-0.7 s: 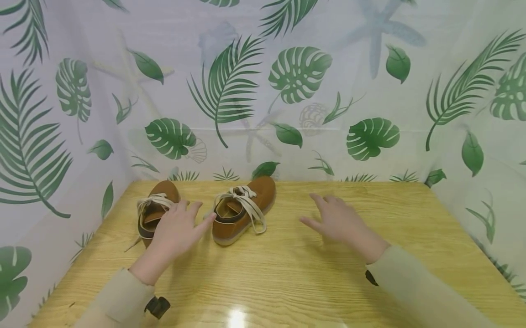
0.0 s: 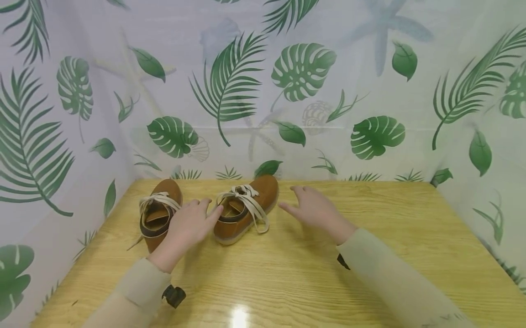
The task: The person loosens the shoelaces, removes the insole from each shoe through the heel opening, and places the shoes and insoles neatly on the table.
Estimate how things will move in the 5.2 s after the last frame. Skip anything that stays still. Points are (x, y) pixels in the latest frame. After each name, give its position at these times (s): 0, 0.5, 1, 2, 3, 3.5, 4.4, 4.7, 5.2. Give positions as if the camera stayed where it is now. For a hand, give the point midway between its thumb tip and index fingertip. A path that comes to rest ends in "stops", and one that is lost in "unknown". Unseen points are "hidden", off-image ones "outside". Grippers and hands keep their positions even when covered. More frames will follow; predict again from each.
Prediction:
brown leather shoe: (247, 209) (247, 209) (247, 209) (250, 212) (262, 224) (268, 229) (273, 237) (273, 239) (273, 242)
cream shoelace: (247, 198) (247, 198) (247, 197) (252, 199) (263, 211) (266, 217) (267, 228) (267, 230) (266, 233)
left hand: (228, 200) (230, 205) (233, 206) (234, 208) (245, 214) (247, 214) (249, 218) stops
right hand: (291, 193) (275, 191) (265, 191) (265, 205) (276, 215) (285, 220) (306, 233) (309, 236) (313, 233)

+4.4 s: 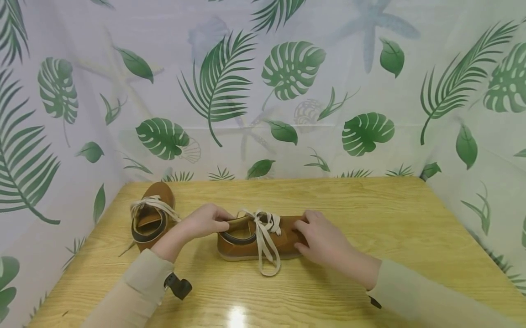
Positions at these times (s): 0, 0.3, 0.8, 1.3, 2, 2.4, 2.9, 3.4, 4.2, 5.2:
left hand: (243, 218) (243, 220) (242, 221) (241, 220) (242, 220) (241, 219) (244, 205) (256, 207) (257, 209) (252, 209)

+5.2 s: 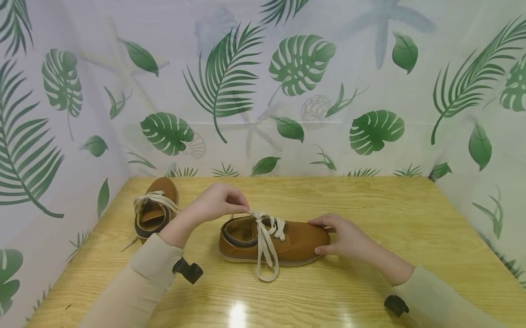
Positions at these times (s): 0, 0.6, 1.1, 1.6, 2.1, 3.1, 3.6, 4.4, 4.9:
cream shoelace: (263, 229) (262, 227) (261, 227) (261, 226) (260, 226) (261, 224) (262, 224) (259, 220) (257, 219)
left hand: (257, 207) (255, 205) (251, 205) (257, 208) (246, 204) (268, 201) (272, 191) (246, 171) (233, 164)

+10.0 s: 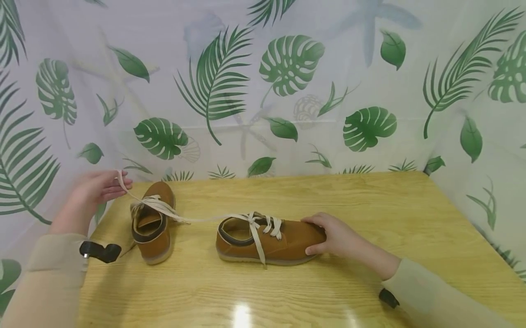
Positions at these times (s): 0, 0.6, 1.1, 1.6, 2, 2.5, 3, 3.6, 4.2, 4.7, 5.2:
left hand: (145, 173) (183, 165) (215, 170) (230, 184) (246, 188) (262, 212) (260, 220) (260, 217) (260, 212) (253, 189) (263, 203)

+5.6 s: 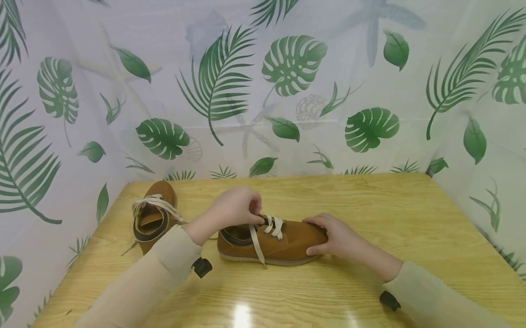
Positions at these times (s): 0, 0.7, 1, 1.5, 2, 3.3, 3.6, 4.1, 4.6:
cream shoelace: (253, 227) (248, 230) (249, 227) (249, 223) (248, 219) (255, 222) (256, 221) (253, 217) (252, 216)
left hand: (268, 215) (264, 220) (267, 217) (266, 215) (253, 216) (264, 212) (263, 213) (263, 207) (260, 205)

